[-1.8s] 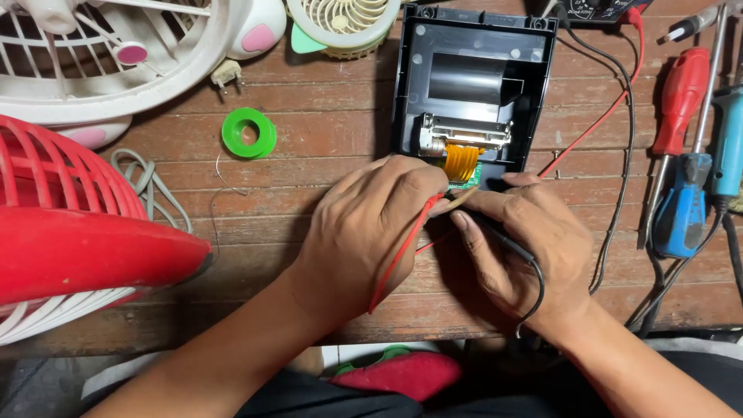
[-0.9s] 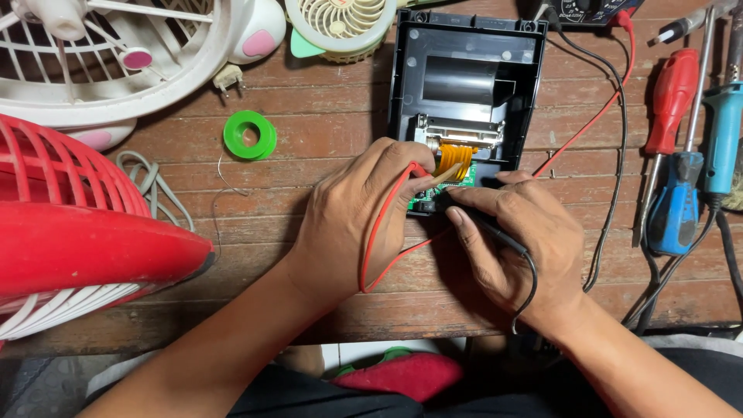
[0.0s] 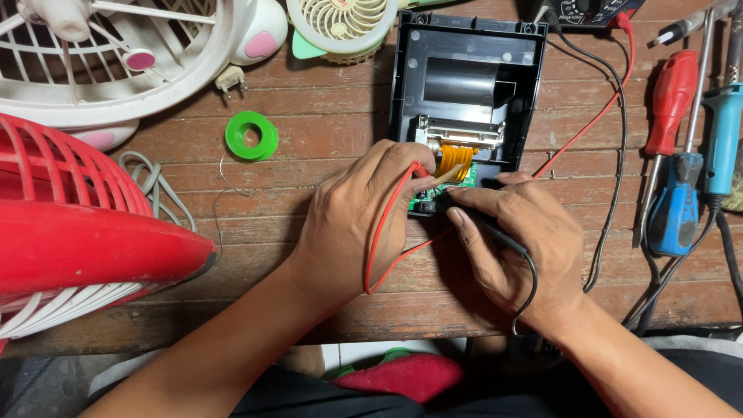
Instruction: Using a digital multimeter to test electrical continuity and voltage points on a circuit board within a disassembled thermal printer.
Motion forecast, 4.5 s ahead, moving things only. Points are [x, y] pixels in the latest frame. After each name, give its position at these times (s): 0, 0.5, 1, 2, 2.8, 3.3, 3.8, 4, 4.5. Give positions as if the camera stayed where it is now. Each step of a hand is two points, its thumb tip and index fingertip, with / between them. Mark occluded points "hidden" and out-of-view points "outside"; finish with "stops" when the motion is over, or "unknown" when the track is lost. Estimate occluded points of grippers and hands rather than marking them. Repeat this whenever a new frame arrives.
red multimeter probe: [419, 171] [419, 169] [421, 172] [420, 173] [419, 173] [420, 173] [403, 169] [386, 163] [368, 161]
left hand: [420, 174]/[424, 177] [414, 175]/[425, 177] [414, 177]/[427, 177] [420, 176]/[426, 180] [419, 176]/[427, 176] [411, 176]/[425, 178] [402, 175]/[413, 169] [392, 169]/[394, 168] [370, 165]/[374, 162]

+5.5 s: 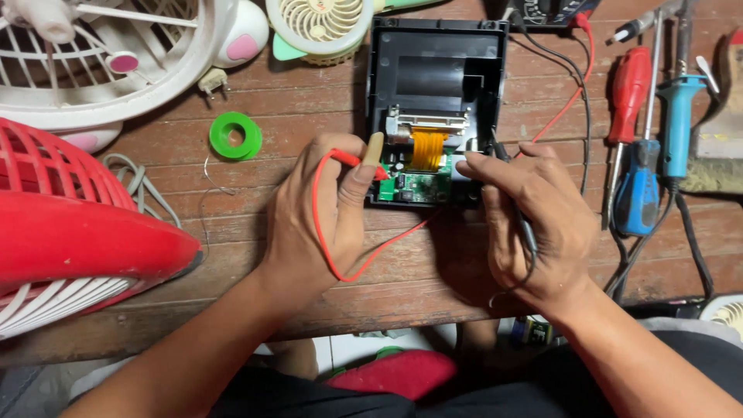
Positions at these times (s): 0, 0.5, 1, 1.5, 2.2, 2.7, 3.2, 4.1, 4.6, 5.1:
red multimeter probe: [358, 163] [425, 257] [360, 223] [346, 214] [346, 214] [346, 214] [346, 214] [346, 214] [346, 214] [338, 241]
black multimeter probe: [520, 215] [548, 171] [537, 151] [542, 146] stops
left hand: [360, 168]/[361, 161] [394, 246]/[434, 253] [334, 236]/[357, 226] [272, 229]/[344, 186] [356, 173]/[361, 158] [368, 185]/[363, 158] [360, 190]/[360, 158] [333, 241]/[341, 189] [318, 251]/[346, 201] [326, 255]/[354, 238]
right hand: [495, 184]/[474, 165] [497, 172]/[527, 126] [535, 166]/[538, 110] [450, 211]/[451, 187] [425, 233]/[401, 200] [428, 238]/[412, 195] [419, 237]/[401, 196] [440, 233]/[422, 189] stops

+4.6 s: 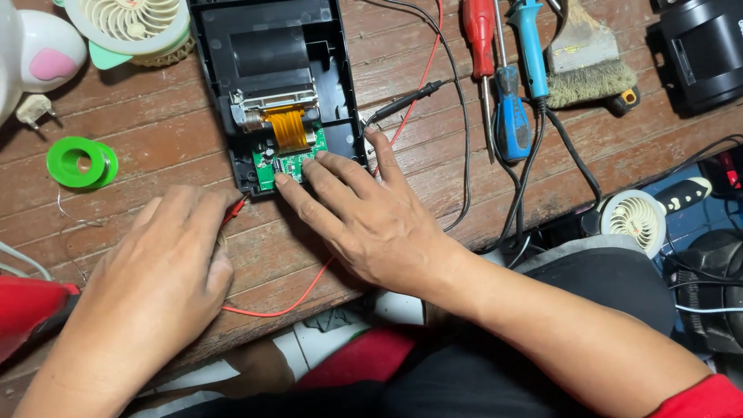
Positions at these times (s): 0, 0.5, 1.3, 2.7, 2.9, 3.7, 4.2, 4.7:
red multimeter probe: [233, 211] [218, 250] [190, 216] [170, 171] [172, 174] [179, 183] [218, 187] [215, 184]
black multimeter probe: [406, 101] [406, 101] [406, 101] [394, 113] [390, 113] [402, 128] [366, 131] [356, 168]
left hand: [214, 265]/[230, 207] [216, 268]/[246, 242] [232, 229]/[225, 177] [203, 158]/[220, 136] [211, 163]/[221, 140] [227, 165]/[237, 154] [260, 179]/[263, 163] [252, 171]/[257, 169]
right hand: [321, 213]/[284, 178] [319, 216]/[283, 178] [309, 218]/[274, 181] [408, 126]/[402, 96] [394, 121]/[399, 98] [380, 125]/[383, 105] [369, 139]/[353, 113] [320, 169]/[319, 157]

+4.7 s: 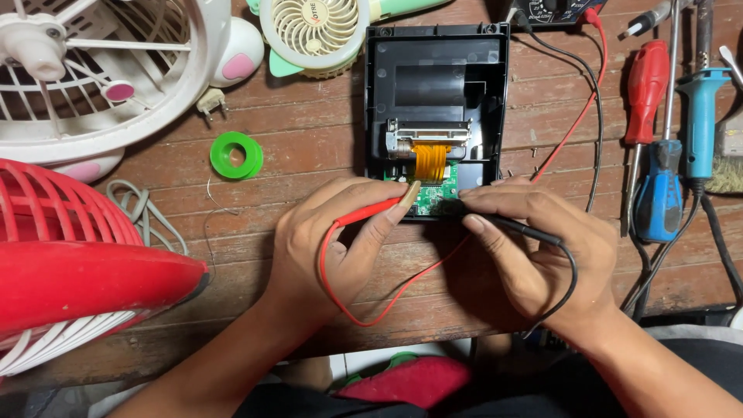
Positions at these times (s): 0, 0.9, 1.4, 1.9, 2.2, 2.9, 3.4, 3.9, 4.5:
red multimeter probe: [370, 210] [381, 212] stops
black multimeter probe: [517, 228] [503, 213] [502, 217] stops

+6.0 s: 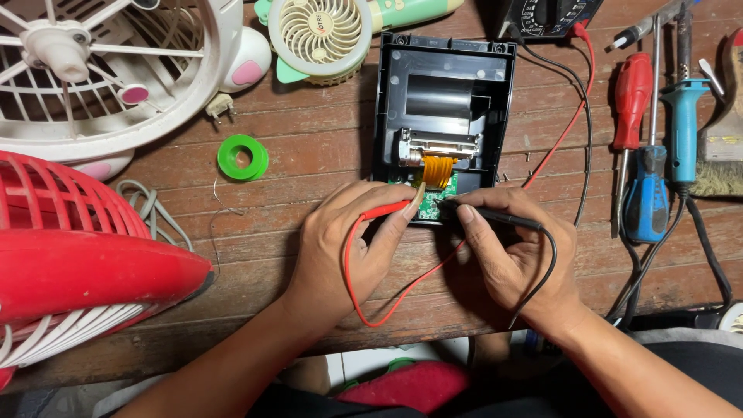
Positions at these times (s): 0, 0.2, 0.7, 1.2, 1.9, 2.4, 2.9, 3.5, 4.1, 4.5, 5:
red multimeter probe: [385, 210] [386, 210] [386, 212] [387, 210] [388, 212] [383, 205] [369, 197] [365, 203] [332, 166] [307, 214] [328, 196]
black multimeter probe: [499, 216] [500, 216] [499, 217] [497, 215] [498, 218] [509, 214] [550, 167] [542, 145] [570, 102] [540, 104] [561, 113]
open black thermal printer with circuit board: [442, 129] [442, 129] [442, 129] [442, 129] [442, 129] [442, 129] [442, 129] [443, 118] [453, 109] [431, 138] [404, 110]
left hand: [411, 205]/[415, 200] [413, 206]/[415, 200] [412, 209]/[415, 202] [412, 205]/[417, 200] [413, 208]/[416, 200] [410, 203]/[412, 197] [394, 194]/[406, 186] [393, 199]/[404, 188] [344, 165]/[366, 163] [352, 155]/[359, 131] [315, 146]/[322, 116]
right hand: [467, 210]/[461, 204] [468, 211]/[462, 205] [467, 213]/[460, 206] [467, 211]/[459, 206] [466, 213]/[460, 207] [478, 205]/[470, 199] [495, 166]/[521, 141] [509, 141]/[523, 120] [537, 90]/[539, 72] [498, 95]/[501, 79] [541, 104]/[517, 82]

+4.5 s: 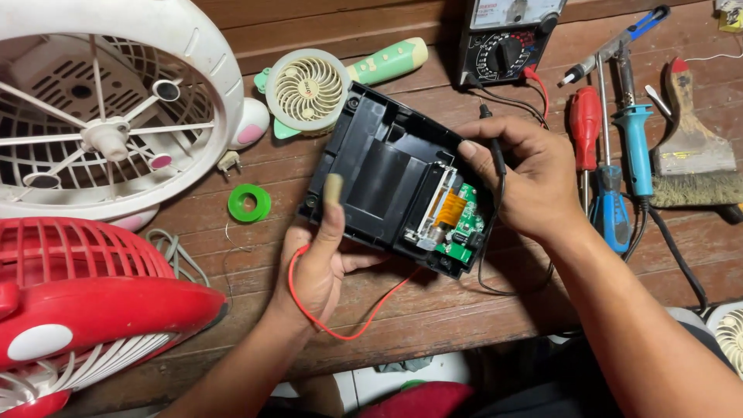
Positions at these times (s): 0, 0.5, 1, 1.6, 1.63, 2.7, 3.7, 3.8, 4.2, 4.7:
red multimeter probe: [304, 250] [322, 232] [319, 237] [315, 239] [316, 237] hidden [319, 264] [320, 264] [336, 242] [324, 244]
black multimeter probe: [495, 144] [515, 150] [495, 181] [501, 187] [500, 186] [500, 182] [512, 183] [512, 183] [513, 173] [498, 171]
open black thermal printer with circuit board: [402, 180] [379, 159] [378, 164] [384, 165] [384, 163] [403, 166] [415, 172] [416, 172] [395, 163] [377, 158]
left hand: [337, 199]/[347, 175] [308, 192]/[315, 164] [301, 193]/[325, 170] [300, 197]/[312, 167] [303, 199]/[314, 168] [335, 212]/[343, 180] [354, 222]/[358, 185] [357, 222]/[358, 186] [327, 209]/[333, 179] [304, 215]/[315, 227]
right hand: [459, 139]/[460, 125] [495, 144]/[477, 124] [462, 194]/[481, 126] [472, 200]/[487, 128] [470, 197]/[489, 131] [464, 180]/[497, 136] [485, 173]/[507, 140] [485, 172]/[506, 137] [505, 169]/[500, 130] [479, 173]/[478, 128]

